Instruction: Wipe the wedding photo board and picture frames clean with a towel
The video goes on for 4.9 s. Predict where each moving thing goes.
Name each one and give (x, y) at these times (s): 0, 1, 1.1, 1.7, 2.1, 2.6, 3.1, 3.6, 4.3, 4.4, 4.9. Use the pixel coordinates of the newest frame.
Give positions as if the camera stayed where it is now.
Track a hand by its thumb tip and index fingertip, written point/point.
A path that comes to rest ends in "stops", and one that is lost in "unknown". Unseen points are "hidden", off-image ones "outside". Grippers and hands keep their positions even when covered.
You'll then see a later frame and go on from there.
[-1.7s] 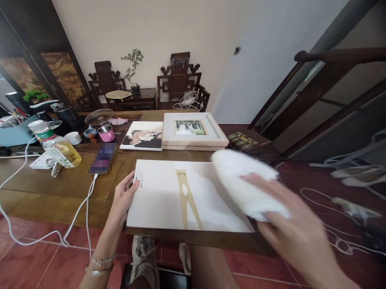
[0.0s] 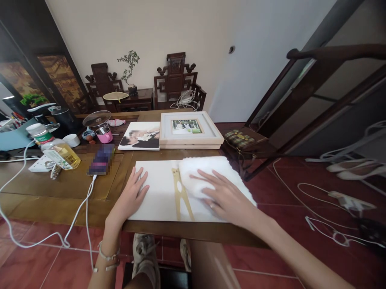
white folded towel: (213, 181) (204, 163) (203, 164) (213, 182) (214, 176) (210, 183) (216, 192) (203, 170) (210, 186) (204, 172) (190, 204)
right hand: (206, 195)/(202, 200) (194, 172)/(189, 173) (193, 172)/(187, 173) (212, 197)/(208, 199) (207, 188)/(208, 194) (205, 199)/(202, 203) (207, 214)/(203, 220) (191, 183)/(191, 184) (198, 201)/(196, 203) (189, 181)/(187, 182) (183, 239)/(175, 242)

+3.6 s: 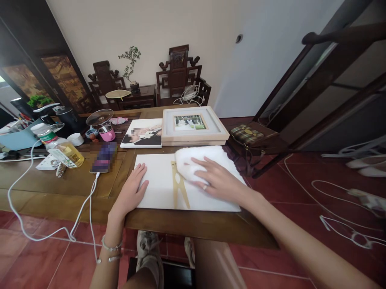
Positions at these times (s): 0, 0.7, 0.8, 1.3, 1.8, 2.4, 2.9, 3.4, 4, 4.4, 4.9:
white folded towel: (206, 167) (214, 184) (207, 170) (193, 203) (182, 160) (178, 176) (168, 193) (174, 160) (201, 156) (219, 193) (206, 157)
left hand: (148, 181)/(149, 168) (148, 181)/(150, 167) (148, 181)/(150, 167) (148, 182)/(150, 168) (147, 181)/(150, 168) (145, 180)/(149, 168) (135, 173)/(138, 159) (148, 180)/(151, 170) stops
right hand: (194, 181)/(194, 182) (201, 199)/(199, 202) (192, 179)/(190, 180) (185, 238)/(177, 241) (166, 170)/(163, 170) (168, 193)/(162, 192) (159, 226)/(151, 225) (162, 169)/(165, 173) (187, 156)/(191, 164) (214, 214)/(215, 222) (197, 163)/(199, 168)

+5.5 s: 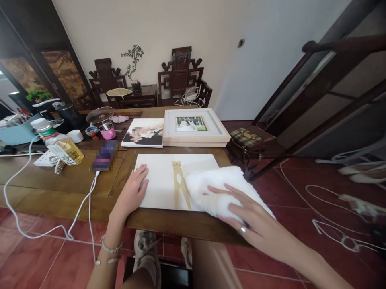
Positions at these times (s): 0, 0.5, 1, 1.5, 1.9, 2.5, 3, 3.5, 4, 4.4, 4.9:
white folded towel: (226, 193) (221, 195) (229, 178) (199, 197) (209, 169) (195, 204) (188, 167) (194, 199) (177, 191) (182, 182) (189, 197)
right hand: (222, 217)/(223, 224) (205, 210)/(201, 216) (217, 188)/(216, 194) (193, 225)/(188, 233) (198, 177)/(195, 182) (182, 233)/(173, 236) (174, 178)/(170, 180) (184, 226)/(176, 231) (162, 225)/(154, 220) (181, 204)/(177, 208) (179, 227)/(170, 230)

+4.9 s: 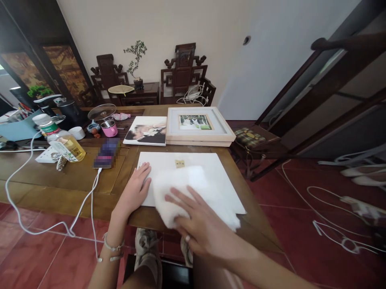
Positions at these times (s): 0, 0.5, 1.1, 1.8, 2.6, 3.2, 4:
white folded towel: (193, 197) (187, 163) (194, 202) (187, 178) (187, 176) (185, 183) (186, 185)
right hand: (183, 227)/(174, 230) (176, 178)/(173, 180) (190, 236)/(178, 237) (180, 203)/(173, 205) (177, 198)/(171, 198) (178, 208)/(171, 209) (179, 212)/(172, 213)

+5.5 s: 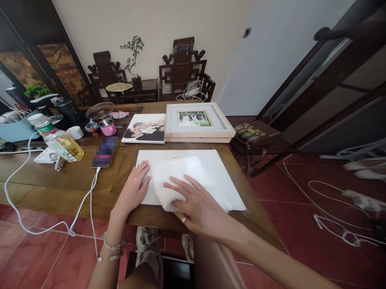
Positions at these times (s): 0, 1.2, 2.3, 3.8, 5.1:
white folded towel: (184, 182) (185, 209) (207, 181) (229, 203) (207, 161)
right hand: (179, 209)/(171, 210) (180, 243)/(173, 246) (197, 195)/(193, 194) (231, 232)/(229, 242) (185, 168)/(184, 166)

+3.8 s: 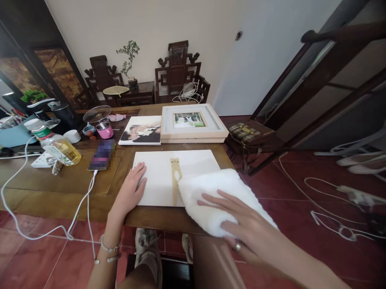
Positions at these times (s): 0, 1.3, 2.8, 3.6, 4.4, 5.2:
white folded towel: (223, 201) (202, 162) (184, 188) (182, 195) (175, 198) (174, 153)
right hand: (225, 230)/(223, 240) (181, 168)/(180, 167) (176, 216)/(168, 217) (174, 226)/(165, 225) (170, 232)/(160, 230) (163, 157)/(162, 158)

